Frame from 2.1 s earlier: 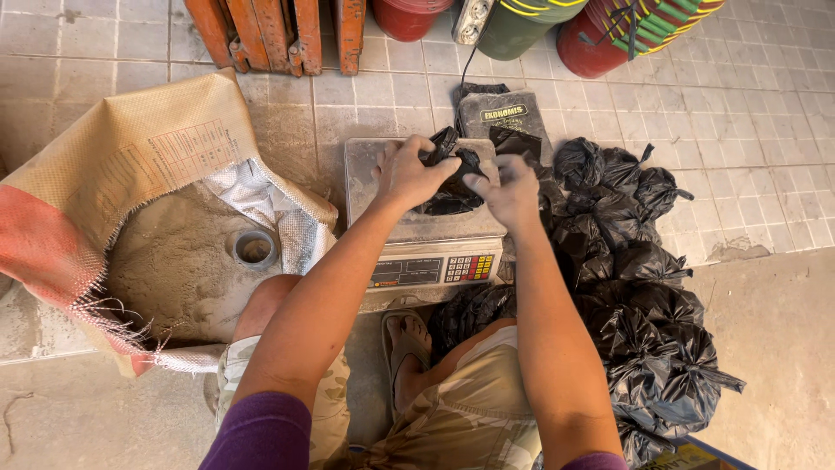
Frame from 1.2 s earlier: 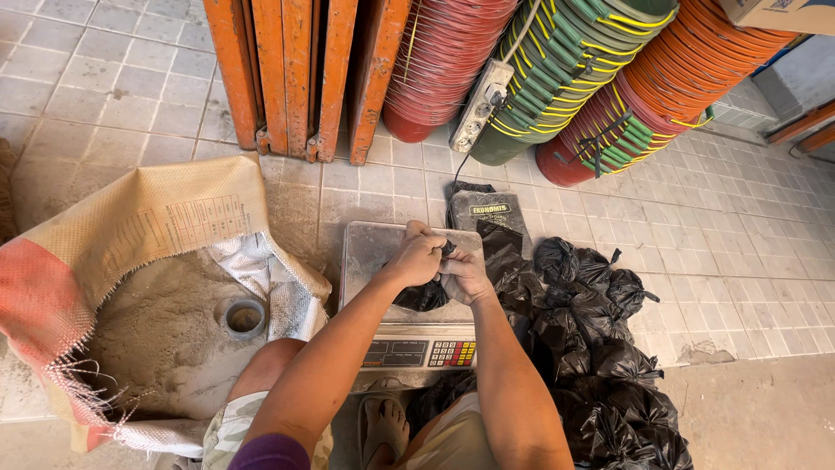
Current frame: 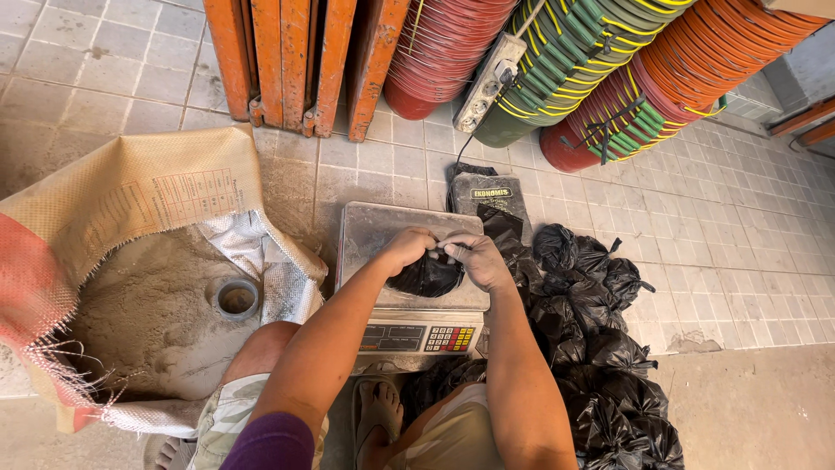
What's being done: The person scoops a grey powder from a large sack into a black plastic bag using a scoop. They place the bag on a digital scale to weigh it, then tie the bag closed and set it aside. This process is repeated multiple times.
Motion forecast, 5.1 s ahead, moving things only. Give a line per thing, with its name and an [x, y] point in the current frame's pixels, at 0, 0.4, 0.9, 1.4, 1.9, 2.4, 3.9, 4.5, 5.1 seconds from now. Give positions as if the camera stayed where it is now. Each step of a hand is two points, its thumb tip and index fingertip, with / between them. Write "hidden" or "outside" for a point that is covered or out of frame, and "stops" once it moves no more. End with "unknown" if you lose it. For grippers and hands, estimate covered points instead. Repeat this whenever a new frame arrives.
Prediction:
filled black plastic bag: [425, 272] [422, 274] [422, 265] [425, 272] [427, 270] [419, 274] [423, 281] [449, 266] [489, 318]
left hand: [436, 243]/[442, 244] [430, 224]/[431, 227] [406, 227]/[410, 234] [435, 224]/[441, 225] [434, 240]/[438, 240] [436, 239]/[441, 234] [426, 256]/[424, 259] [455, 242]/[454, 237] [494, 286]/[499, 281]
right hand: [440, 248]/[439, 243] [446, 244]/[451, 235] [447, 257]/[454, 257] [432, 245]/[436, 233] [442, 238]/[440, 235] [446, 245]/[449, 238] [429, 268]/[428, 251] [456, 244]/[459, 238] [505, 294]/[508, 289]

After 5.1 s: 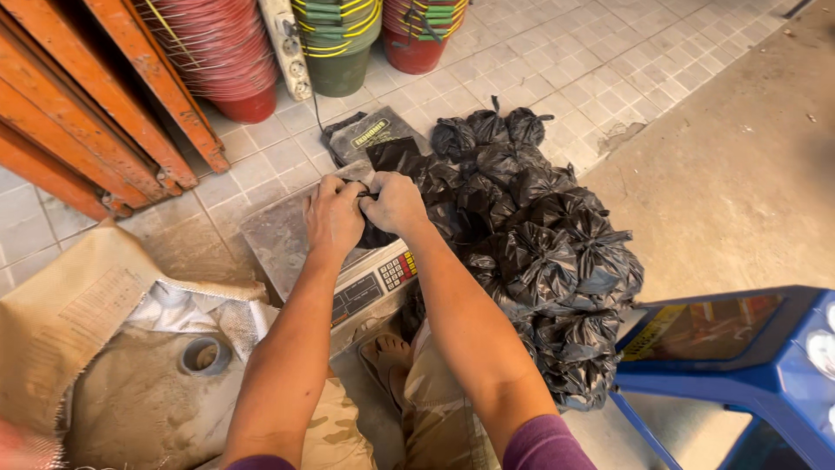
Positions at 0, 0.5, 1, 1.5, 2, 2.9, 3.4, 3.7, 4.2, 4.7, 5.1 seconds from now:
filled black plastic bag: [373, 228] [464, 233] [562, 313] [527, 368] [524, 374] [519, 369] [522, 373] [522, 372] [522, 377] [556, 420] [599, 461]
left hand: [359, 202]/[360, 195] [463, 200]/[469, 195] [567, 278]/[568, 282] [530, 342]/[531, 337] [517, 354]/[519, 334] [521, 362]/[517, 333] [525, 361]/[519, 334] [522, 363]/[518, 338] [511, 353]/[517, 345] [565, 387]/[563, 389] [612, 443]/[616, 437]
right hand: [366, 202]/[371, 197] [474, 203]/[479, 205] [575, 288]/[577, 287] [537, 342]/[538, 336] [530, 352]/[534, 333] [524, 327]/[533, 322] [523, 340]/[528, 331] [532, 343]/[537, 334] [521, 358]/[523, 348] [569, 395]/[574, 394] [617, 456]/[618, 455]

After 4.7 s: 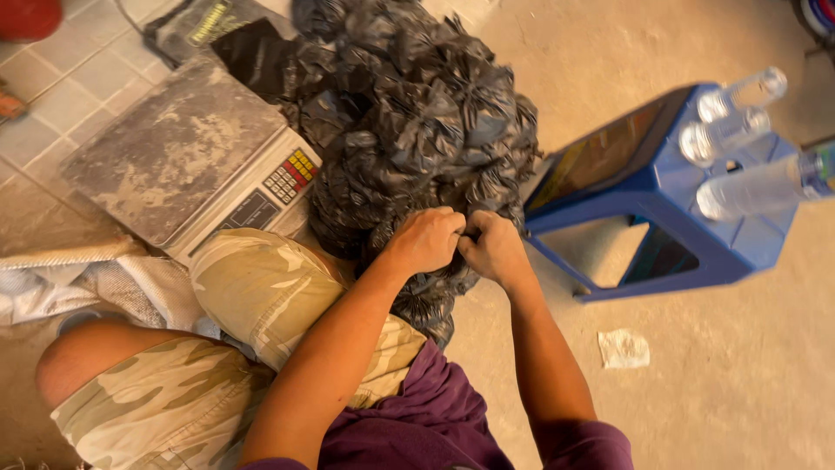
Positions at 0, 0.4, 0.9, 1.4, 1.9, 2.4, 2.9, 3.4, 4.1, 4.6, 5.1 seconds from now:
filled black plastic bag: [457, 268] [505, 289] [504, 305] [476, 305] [465, 318] [465, 318] [465, 318] hidden hidden hidden hidden
left hand: [453, 234]/[454, 237] [511, 270]/[516, 264] [505, 297]/[504, 300] [469, 294]/[465, 301] [472, 281]/[474, 275] [434, 237]/[437, 230] [331, 162]/[327, 152] [257, 92]/[261, 78] [300, 110]/[305, 104] [294, 110]/[300, 115] [293, 110]/[297, 115]
right hand: [465, 241]/[471, 239] [519, 280]/[520, 278] [512, 307]/[513, 304] [474, 318]/[477, 318] [484, 279]/[490, 281] [446, 239]/[454, 236] [339, 164]/[341, 156] [267, 83]/[275, 81] [330, 100]/[334, 97] [314, 124]/[316, 123] [332, 83]/[336, 82]

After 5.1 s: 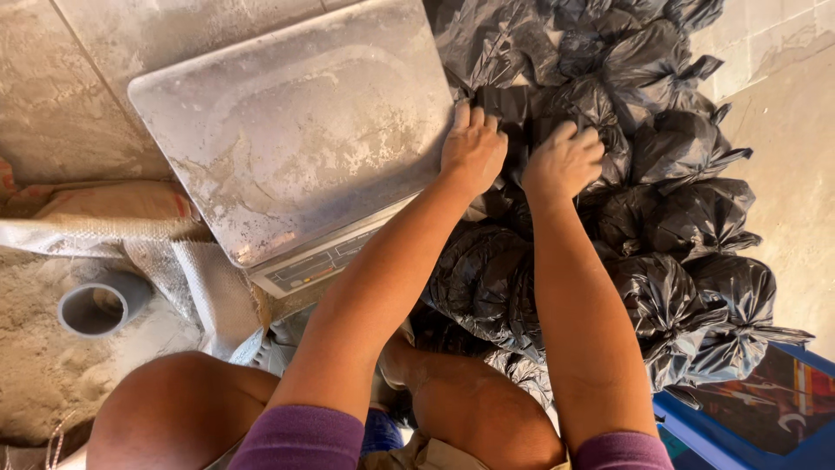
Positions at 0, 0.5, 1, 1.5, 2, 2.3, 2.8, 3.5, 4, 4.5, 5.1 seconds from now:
thin black plastic bag: [511, 124] [547, 135] [566, 225] [351, 295] [9, 355] outside outside outside outside outside outside
left hand: [495, 145]/[490, 146] [511, 163]/[511, 159] [549, 285]/[535, 215] [256, 392]/[215, 291] outside outside outside outside outside outside outside
right hand: [560, 140]/[565, 140] [623, 140]/[624, 144] [596, 221]/[601, 221] [353, 266]/[379, 257] [9, 303]/[67, 243] outside outside outside outside outside outside

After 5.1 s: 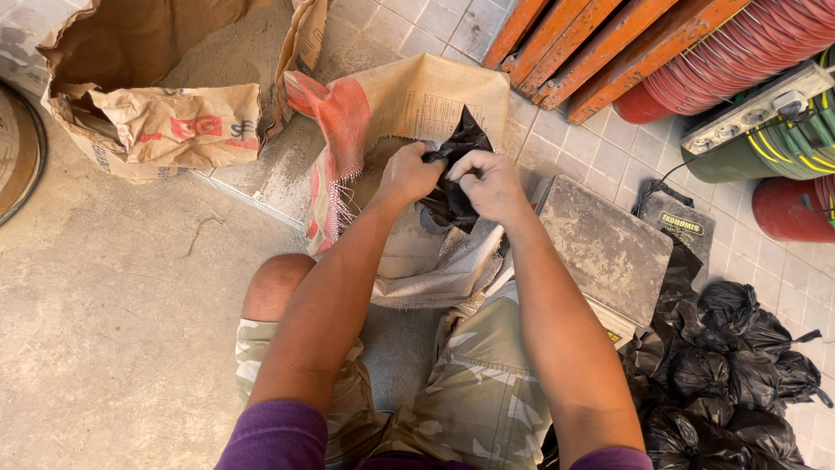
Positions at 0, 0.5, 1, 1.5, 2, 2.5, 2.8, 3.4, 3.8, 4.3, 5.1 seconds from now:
thin black plastic bag: [457, 175] [446, 184] [406, 172] [398, 165] [402, 164] [407, 156] [406, 162] [405, 164] [399, 164] [403, 164] [385, 205]
grey pipe scoop: [432, 222] [432, 222] [432, 222] [409, 213] [438, 209] [416, 211] [404, 213] [380, 215] [390, 215] [405, 215] [404, 204]
left hand: [443, 161]/[438, 156] [414, 173]/[428, 183] [366, 167]/[370, 146] [366, 166]/[362, 132] [373, 156]/[361, 122] [376, 150]/[363, 115] [375, 156]/[363, 122] [371, 160]/[362, 127] [370, 162]/[360, 128] [374, 167]/[367, 135] [384, 217]/[379, 186]
right hand: [465, 177]/[450, 174] [449, 209]/[447, 185] [456, 176]/[463, 183] [399, 216]/[406, 200] [427, 213]/[457, 196] [402, 209]/[424, 200] [382, 210]/[403, 210] [370, 223]/[380, 221] [362, 220]/[369, 219] [409, 209]/[415, 209] [401, 219]/[406, 190]

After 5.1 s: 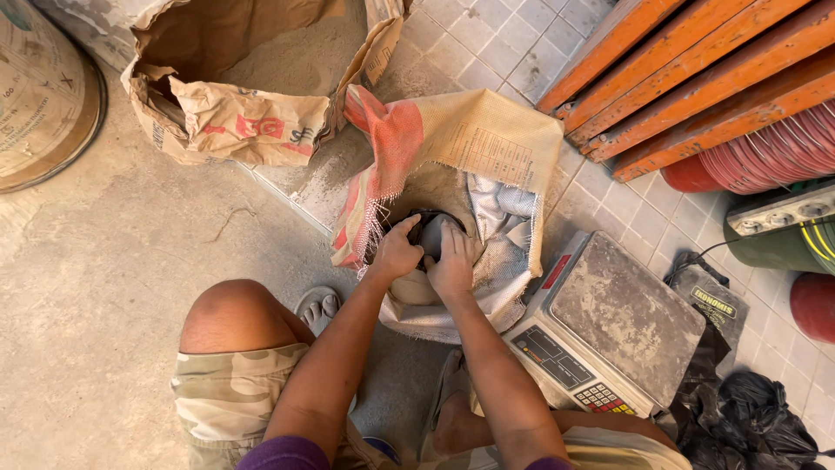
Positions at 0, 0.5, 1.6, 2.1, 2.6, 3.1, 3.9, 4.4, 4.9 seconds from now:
thin black plastic bag: [420, 232] [431, 243] [496, 231] [493, 259] stops
grey pipe scoop: [440, 236] [478, 239] [483, 273] [483, 273] [483, 273] [483, 273] hidden hidden hidden
left hand: [418, 246]/[418, 213] [413, 242]/[422, 221] [468, 222]/[464, 218] [445, 295]/[438, 300] [409, 296]/[381, 275] [416, 287]/[399, 301] [435, 275]/[425, 281] [435, 278]/[425, 282] [401, 269]/[372, 295]
right hand: [433, 250]/[445, 223] [472, 238]/[496, 240] [538, 226]/[546, 231] [518, 194]/[560, 187] [483, 197]/[474, 178] [476, 140]/[510, 89] [537, 108]/[541, 102] [551, 114]/[555, 111] [534, 162]/[569, 123]

